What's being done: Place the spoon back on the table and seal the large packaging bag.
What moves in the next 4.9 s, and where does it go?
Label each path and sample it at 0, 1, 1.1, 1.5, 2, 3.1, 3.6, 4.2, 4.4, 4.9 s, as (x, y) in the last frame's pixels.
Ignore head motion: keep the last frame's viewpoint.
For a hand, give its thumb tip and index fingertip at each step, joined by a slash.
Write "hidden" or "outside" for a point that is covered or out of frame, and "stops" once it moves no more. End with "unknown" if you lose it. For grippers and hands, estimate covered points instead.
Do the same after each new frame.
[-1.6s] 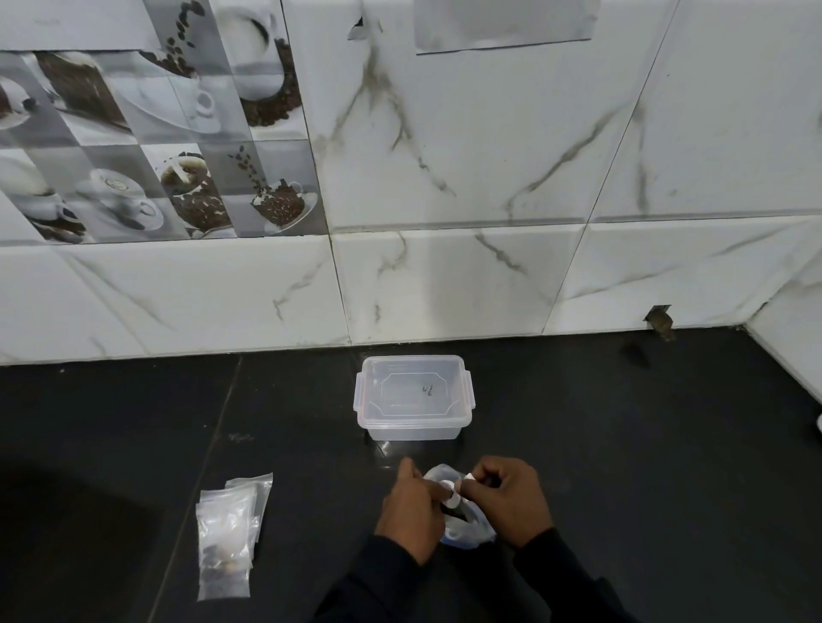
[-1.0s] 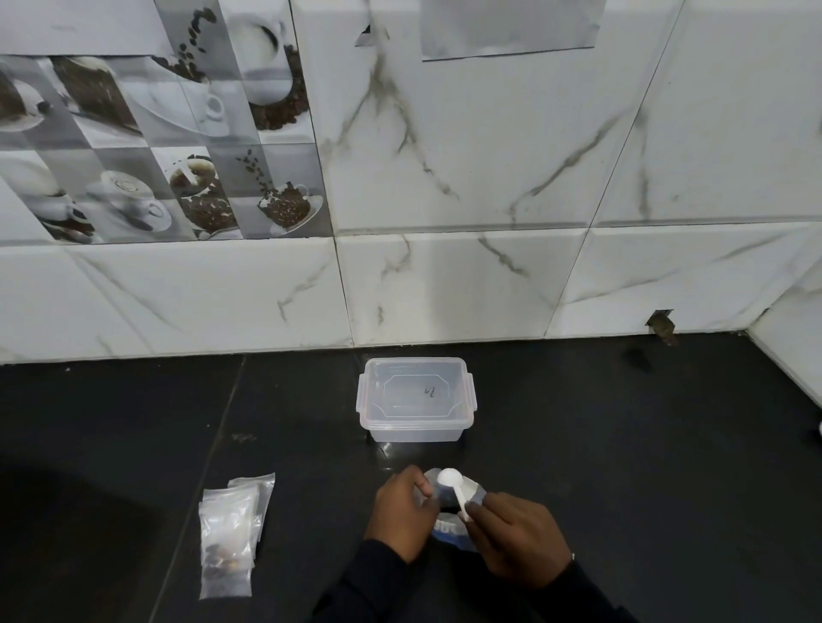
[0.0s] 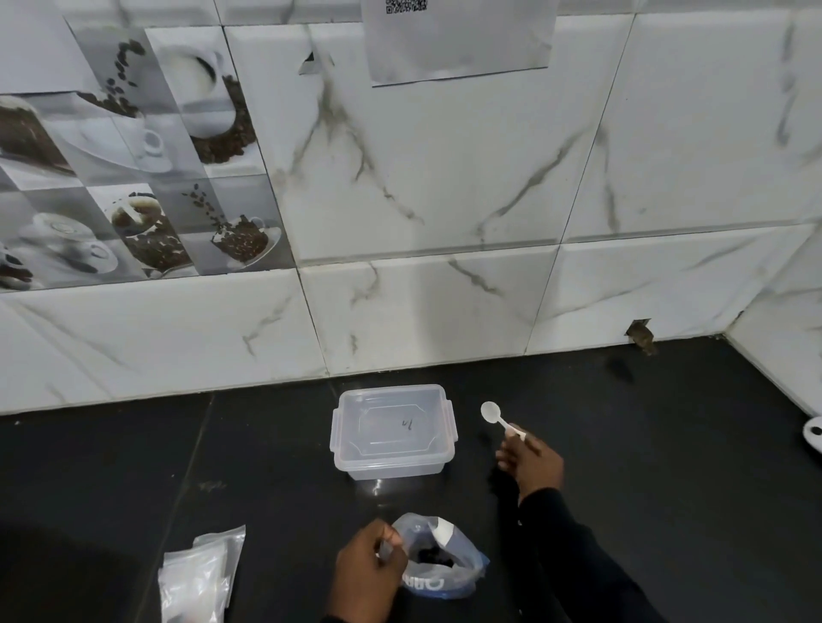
white plastic measuring spoon: (501, 421) (488, 435) stops
large clear bag with blue zipper: (439, 557) (434, 560) (436, 563) (433, 560) (435, 552) (434, 571) (416, 580) (416, 564) (420, 574) (409, 599)
left hand: (399, 557)/(399, 555) (404, 584)/(392, 544) (409, 597)/(412, 571) (407, 573)/(401, 582) (408, 558)/(413, 552) (396, 583)/(404, 573) (384, 573)/(375, 572) (371, 548)/(375, 551) (363, 562)/(375, 558) (402, 558)/(393, 584)
right hand: (508, 435)/(508, 428) (485, 561)/(480, 582) (476, 560)/(469, 584) (455, 572)/(448, 559) (438, 575)/(433, 550) (447, 593)/(453, 562) (442, 599)/(430, 574) (462, 554)/(440, 512) (473, 559)/(444, 523) (409, 604)/(407, 573)

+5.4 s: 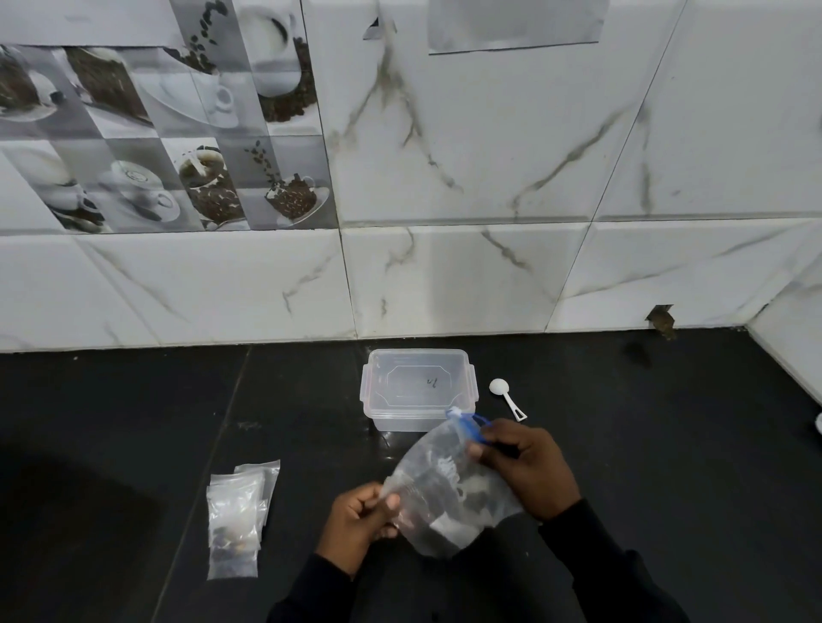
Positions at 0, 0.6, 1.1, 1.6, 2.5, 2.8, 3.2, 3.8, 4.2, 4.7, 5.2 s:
large clear bag with blue zipper: (450, 491) (447, 507) (445, 490) (445, 504) (437, 488) (441, 486) (437, 466) (409, 506) (412, 486) (432, 510) (441, 495)
left hand: (410, 512)/(403, 516) (438, 467)/(440, 472) (409, 455)/(391, 423) (455, 455)/(452, 459) (425, 415)/(416, 379) (395, 475)/(389, 442) (402, 464)/(394, 468) (407, 465)/(399, 487) (400, 450)/(404, 447) (417, 447)/(417, 451) (418, 447)/(418, 453)
right hand: (466, 451)/(471, 455) (442, 466)/(444, 459) (485, 467)/(511, 461) (465, 476)/(468, 417) (463, 466)/(461, 465) (473, 456)/(466, 451) (454, 450)/(481, 372) (400, 457)/(389, 443) (407, 464)/(411, 453) (412, 446)/(417, 441) (413, 450)/(422, 445)

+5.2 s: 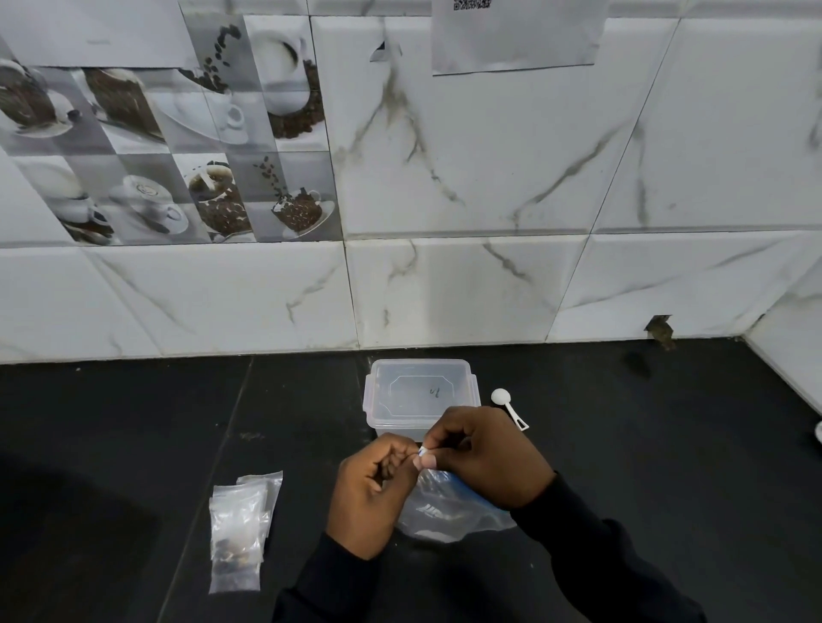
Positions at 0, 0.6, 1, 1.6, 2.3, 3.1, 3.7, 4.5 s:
large clear bag with blue zipper: (447, 504) (434, 478) (431, 479) (436, 463) (445, 462) (430, 557) (436, 557) (559, 431)
left hand: (424, 456)/(423, 462) (398, 435)/(398, 443) (380, 428)/(380, 435) (362, 404)/(371, 409) (409, 478)/(405, 439) (391, 524)/(382, 524) (410, 528)/(400, 512) (530, 401)/(522, 388)
right hand: (419, 459)/(427, 454) (470, 452)/(471, 455) (520, 452)/(526, 452) (474, 463)/(470, 476) (485, 477)/(482, 441) (468, 519)/(468, 511) (470, 517)/(470, 521) (595, 410)/(596, 413)

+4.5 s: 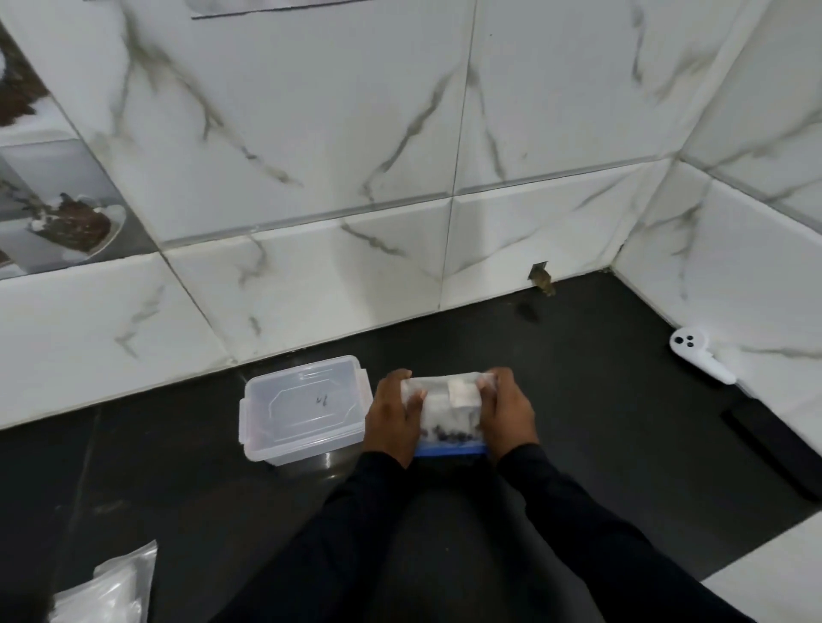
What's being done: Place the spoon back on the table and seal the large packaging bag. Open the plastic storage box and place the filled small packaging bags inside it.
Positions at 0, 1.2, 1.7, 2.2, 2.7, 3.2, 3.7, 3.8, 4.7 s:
large clear bag with blue zipper: (450, 414) (479, 408) stops
clear storage box with pink handles: (307, 417) (307, 417) (308, 423) (323, 512) (322, 518) (320, 516) (317, 498) stops
clear plastic box lid: (306, 406) (306, 406) (308, 407) (326, 501) (325, 507) (324, 503) (334, 489) (357, 514) (494, 490)
left hand: (418, 390)/(409, 376) (341, 463)/(325, 447) (244, 432)/(244, 425) (258, 539)/(256, 541) (260, 547)/(251, 544) (251, 539)/(249, 539) (251, 555)/(244, 542) (256, 586)/(257, 568) (422, 528)/(429, 497)
right hand: (483, 382)/(484, 385) (401, 406)/(412, 394) (352, 399)/(364, 381) (377, 488)/(389, 465) (369, 501)/(388, 477) (368, 501)/(387, 474) (411, 454)/(405, 454) (434, 461)/(416, 478) (547, 498)/(548, 498)

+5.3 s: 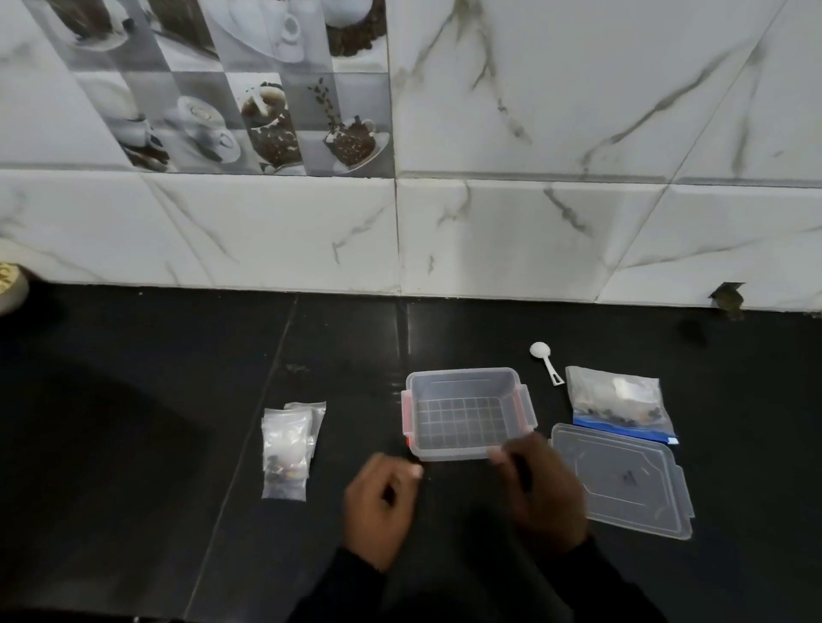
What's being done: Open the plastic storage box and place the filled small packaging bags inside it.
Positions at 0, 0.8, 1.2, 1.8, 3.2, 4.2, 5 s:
small clear bag of beans: (285, 453) (286, 452) (292, 457) (312, 451) (485, 421) (484, 408) (484, 408)
small clear bag of beans: hidden hidden hidden (279, 441) (451, 423) (434, 421) hidden
small clear bag of beans: hidden hidden hidden (321, 468) (352, 446) (332, 456) (354, 385)
small clear bag of beans: hidden hidden hidden hidden (279, 447) (279, 440) (283, 390)
left hand: (409, 471)/(416, 477) (273, 450)/(269, 453) (264, 435)/(269, 432) (279, 416)/(287, 405) (446, 401)/(446, 401) (288, 442)/(267, 457) (283, 398)/(275, 412)
right hand: (494, 449)/(498, 463) (295, 443)/(294, 443) (305, 437)/(308, 447) (320, 434)/(313, 433) (493, 391)/(488, 388) (340, 454)/(366, 397) (351, 391)/(360, 372)

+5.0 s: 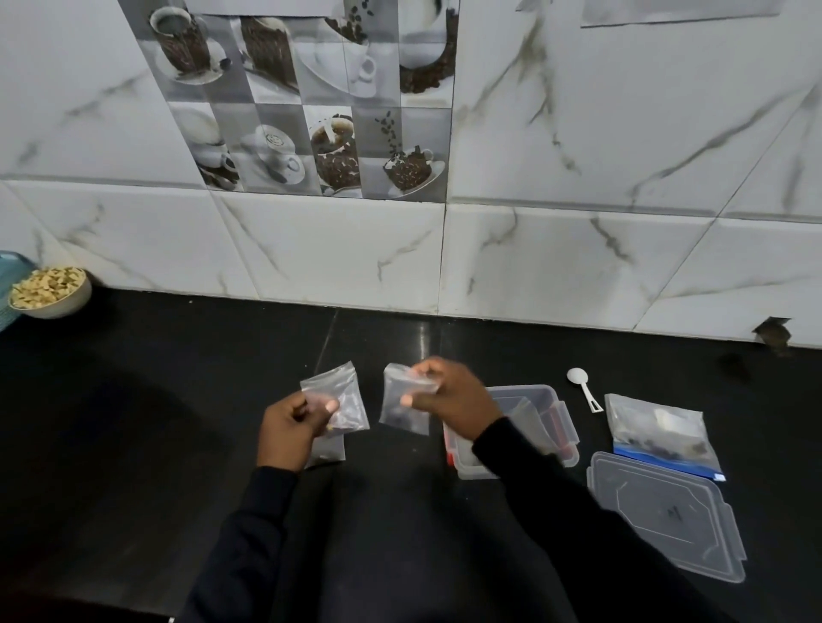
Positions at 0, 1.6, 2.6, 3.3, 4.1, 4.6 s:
clear plastic box lid: (667, 515) (667, 515) (667, 515) (667, 515) (657, 515) (673, 426)
small clear bag of beans: (407, 398) (511, 436) hidden hidden hidden hidden
small clear bag of beans: (337, 399) (492, 437) hidden hidden hidden hidden
small clear bag of beans: (327, 446) (327, 446) (322, 434) (483, 387) (508, 428) (508, 428)
left hand: (334, 408)/(326, 420) (483, 429)/(484, 431) (318, 450)/(303, 458) (469, 408)/(462, 390) (611, 498)/(598, 481) (598, 413)/(601, 410)
right hand: (402, 404)/(411, 386) (513, 415)/(506, 410) (331, 449)/(335, 441) (502, 411)/(502, 402) (741, 533)/(750, 534) (774, 449)/(754, 441)

